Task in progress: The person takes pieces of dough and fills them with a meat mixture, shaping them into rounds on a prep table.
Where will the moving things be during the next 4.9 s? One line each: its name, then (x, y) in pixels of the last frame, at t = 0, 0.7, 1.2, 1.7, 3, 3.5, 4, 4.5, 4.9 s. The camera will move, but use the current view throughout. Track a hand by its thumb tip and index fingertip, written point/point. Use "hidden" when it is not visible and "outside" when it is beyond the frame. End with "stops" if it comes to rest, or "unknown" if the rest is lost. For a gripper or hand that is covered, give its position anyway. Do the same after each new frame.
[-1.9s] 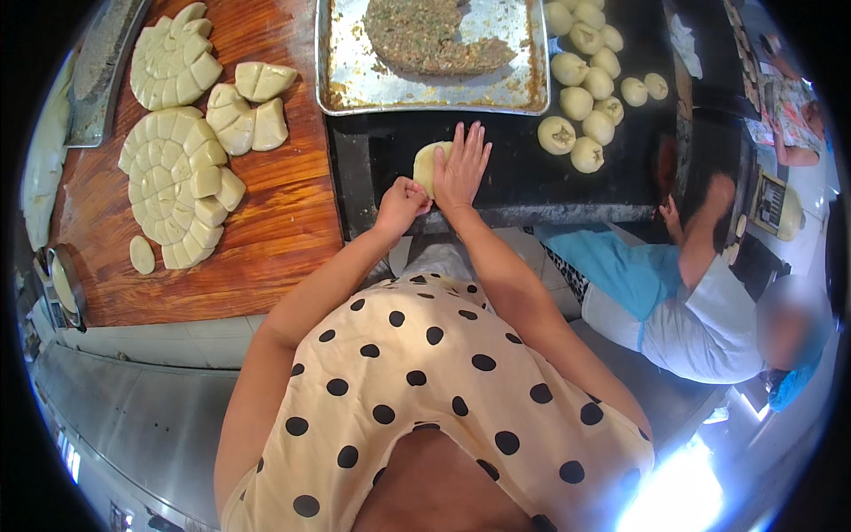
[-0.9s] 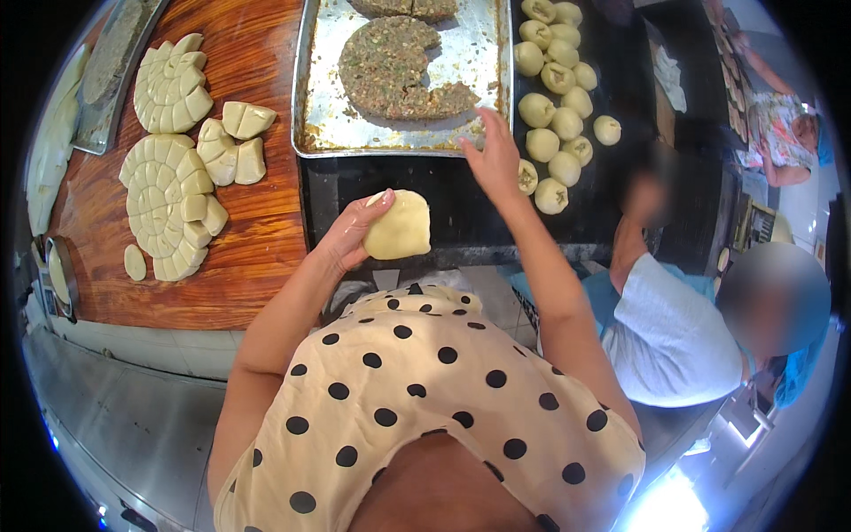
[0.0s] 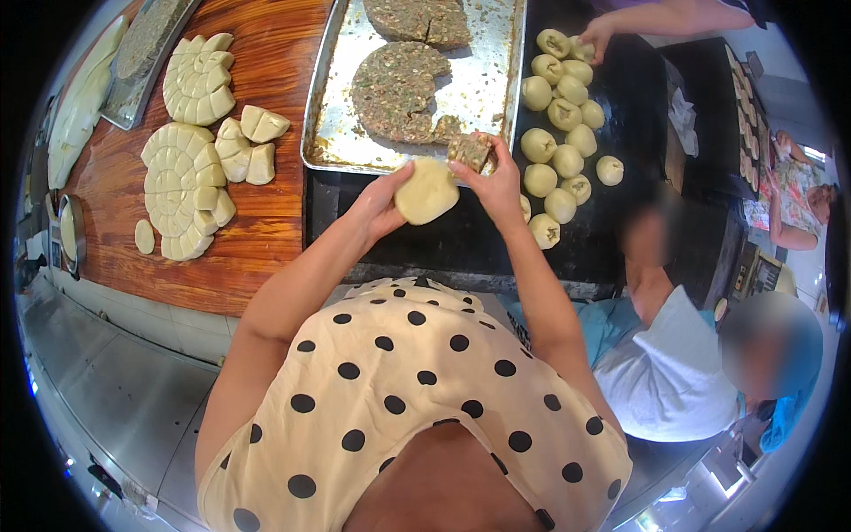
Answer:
chunk of meat filling: (469, 152) (425, 192) (433, 203) hidden hidden hidden hidden hidden hidden
left hand: (410, 162)/(431, 167) (418, 169)/(425, 161) (431, 177)/(435, 168) (394, 137)/(427, 151) (394, 97)/(421, 118) (397, 122)/(416, 112) (447, 127)/(443, 149) (376, 139)/(405, 144) (405, 169)/(408, 160)
right hand: (452, 166)/(477, 139) (460, 173)/(437, 157) (451, 175)/(441, 157) (414, 160)/(411, 148) (421, 133)/(414, 132) (428, 139)/(427, 119) (451, 153)/(431, 145) (388, 156)/(387, 130) (407, 183)/(396, 163)

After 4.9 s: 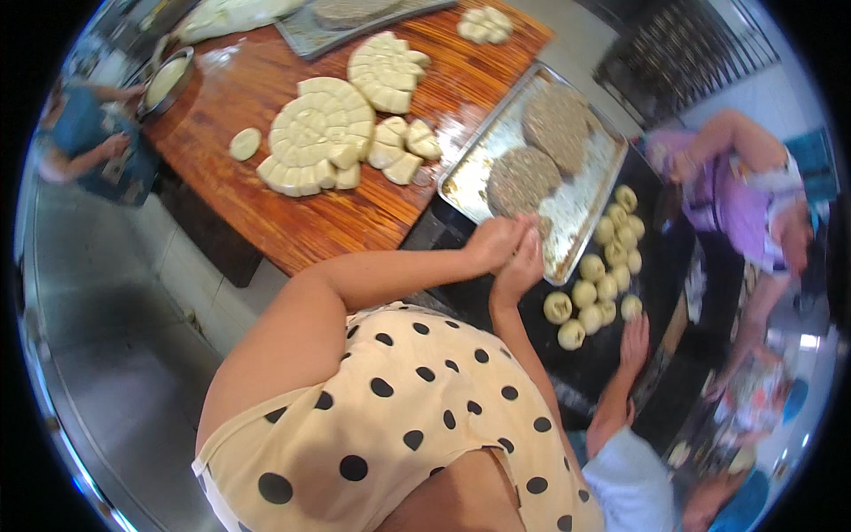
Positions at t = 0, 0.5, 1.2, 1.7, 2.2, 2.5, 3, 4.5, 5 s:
pale dough piece: hidden (523, 230) (540, 261) (549, 269) (557, 285) (560, 287) (568, 287) (539, 271) (546, 268)
chunk of meat filling: hidden hidden hidden (541, 265) (542, 278) (542, 285) (551, 282) hidden hidden
left hand: (531, 228)/(526, 226) (531, 225)/(536, 227) (538, 228)/(541, 228) (546, 268)/(548, 249) (553, 283)/(556, 254) (555, 273)/(555, 260) (563, 248)/(561, 230) (523, 223)/(538, 236) (533, 219)/(551, 233)
right hand: (534, 234)/(525, 222) (538, 232)/(539, 216) (551, 243)/(548, 229) (510, 268)/(567, 234) (518, 269)/(562, 251) (523, 273)/(566, 249) (533, 273)/(570, 241) (533, 256)/(541, 251) (552, 251)/(563, 241)

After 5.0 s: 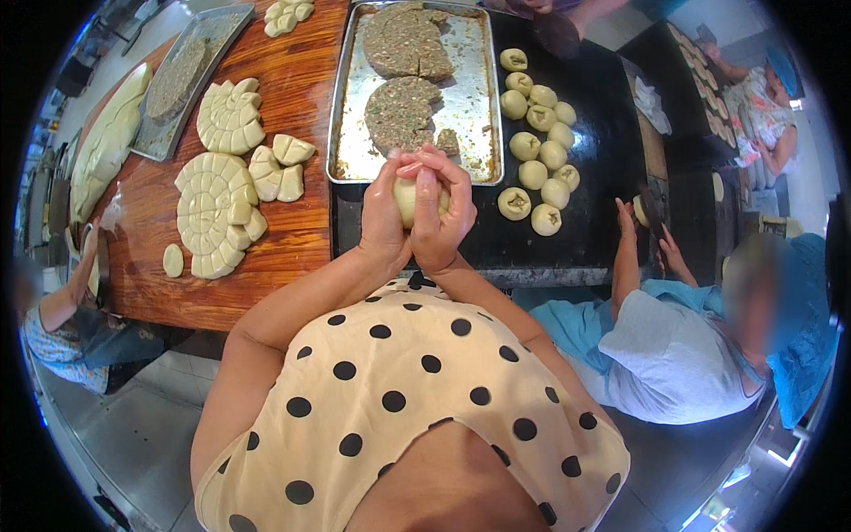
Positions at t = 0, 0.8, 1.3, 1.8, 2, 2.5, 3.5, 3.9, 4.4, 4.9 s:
pale dough piece: (418, 198) (406, 187) (420, 213) (436, 214) (468, 221) (545, 137) (549, 105) hidden hidden hidden
pale dough piece: (290, 184) (290, 184) (290, 184) (290, 184) (290, 184) (290, 184) (290, 184) (292, 187) (300, 192) (446, 230)
cluster of cut dough pieces: (266, 173) (266, 173) (266, 173) (266, 173) (266, 173) (266, 173) (272, 181) (274, 177) (280, 185) (375, 222)
left hand: (395, 154)/(428, 151) (387, 142)/(427, 140) (418, 135)/(465, 162) (417, 183)/(434, 189) (450, 190)/(459, 196) (464, 147)/(476, 165) (273, 154)/(263, 150) (284, 162)/(272, 169) (284, 189)/(278, 163) (369, 224)/(359, 214)
right hand: (424, 173)/(427, 157) (425, 169)/(442, 129) (421, 199)/(419, 172) (421, 199)/(426, 182) (449, 206)/(451, 188) (559, 134)/(541, 133) (319, 181)/(321, 169) (292, 191)/(301, 183) (294, 203)/(309, 187) (451, 222)/(458, 218)

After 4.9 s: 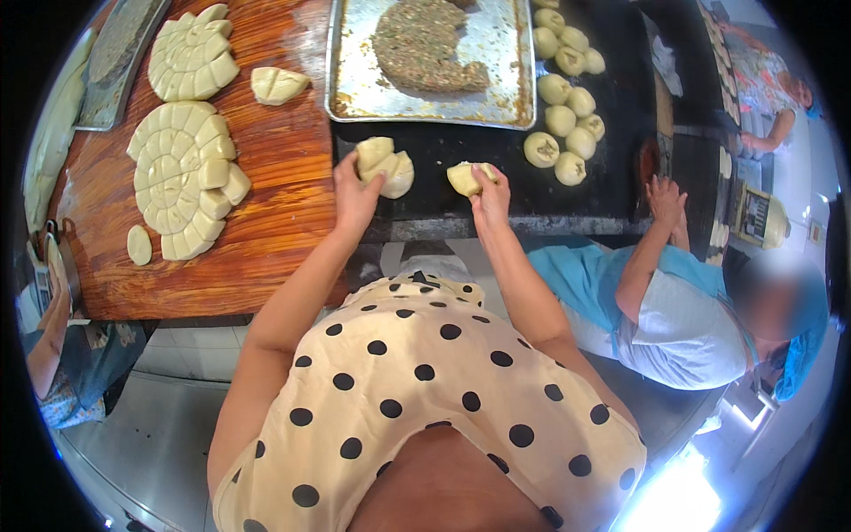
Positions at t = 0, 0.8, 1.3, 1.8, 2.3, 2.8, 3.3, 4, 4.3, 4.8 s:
pale dough piece: (469, 177) (466, 182) (464, 185) (460, 180) (457, 182) (463, 179) (462, 181) (471, 158) (444, 146) (448, 142)
left hand: (379, 170)/(363, 157) (442, 195)/(446, 194) (440, 209)/(441, 210) (432, 206)/(435, 204) (421, 210)/(424, 212) (416, 218)/(419, 220) (412, 191)/(416, 194) (446, 144)/(455, 141) (406, 146)/(416, 133) (420, 125)/(421, 121)
right hand: (472, 166)/(477, 161) (454, 157)/(479, 139) (448, 141)/(479, 129) (443, 156)/(468, 134) (455, 149)/(480, 130) (462, 156)/(490, 137) (470, 171)/(485, 161) (484, 112)/(498, 88) (459, 107)/(468, 58) (454, 101)/(467, 73)

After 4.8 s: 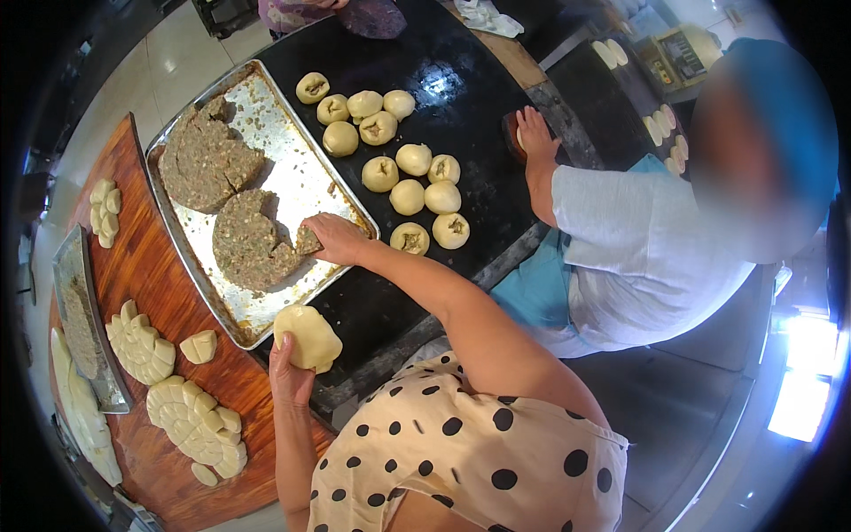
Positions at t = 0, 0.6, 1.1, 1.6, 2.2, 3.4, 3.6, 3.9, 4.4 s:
pale dough piece: (307, 338) (288, 307) (307, 296) (310, 284) (305, 288) (294, 295) (293, 296) (288, 309) hidden
chunk of meat filling: (310, 238) (290, 310) (289, 311) (300, 300) (305, 297) (290, 306) (287, 307) hidden hidden
left hand: (286, 335)/(292, 318) (267, 303)/(280, 289) (277, 291)/(289, 273) (289, 279)/(296, 264) (264, 281)/(296, 262) (266, 283)/(286, 265) (237, 290)/(274, 265) (265, 292)/(273, 277) (250, 299)/(282, 292)
right hand: (317, 255)/(307, 226) (318, 306)/(295, 276) (333, 247)/(313, 245) (308, 251)/(298, 238) (316, 245)/(297, 248) (285, 284)/(279, 274) (289, 256)/(278, 254) (272, 286)/(266, 274) (272, 311)/(268, 297)

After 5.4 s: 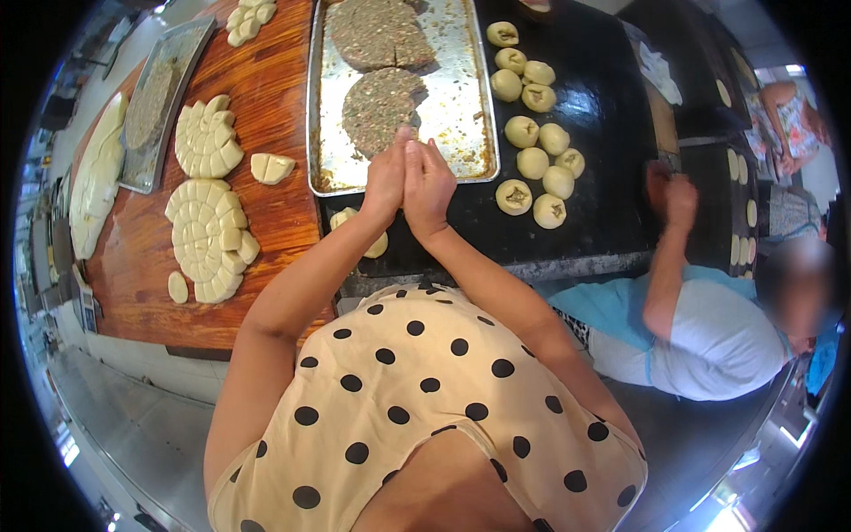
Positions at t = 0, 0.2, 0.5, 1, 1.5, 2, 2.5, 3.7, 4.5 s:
pale dough piece: hidden (406, 158) (407, 164) (408, 174) (408, 170) (424, 203) (414, 217) (409, 206) (457, 212)
chunk of meat filling: hidden (408, 154) (408, 160) (408, 171) (414, 164) (428, 213) hidden hidden hidden
left hand: (405, 129)/(421, 163) (377, 117)/(413, 130) (383, 138)/(401, 139) (384, 144)/(409, 142) (386, 134)/(400, 125) (430, 193)/(431, 156) (410, 173)/(424, 158) (396, 160)/(429, 168) (441, 173)/(462, 184)
right hand: (412, 145)/(406, 147) (425, 126)/(406, 127) (397, 145)/(397, 126) (435, 143)/(407, 142) (380, 198)/(420, 132) (398, 218)/(412, 162) (423, 177)/(412, 146) (403, 193)/(400, 164) (482, 187)/(465, 187)

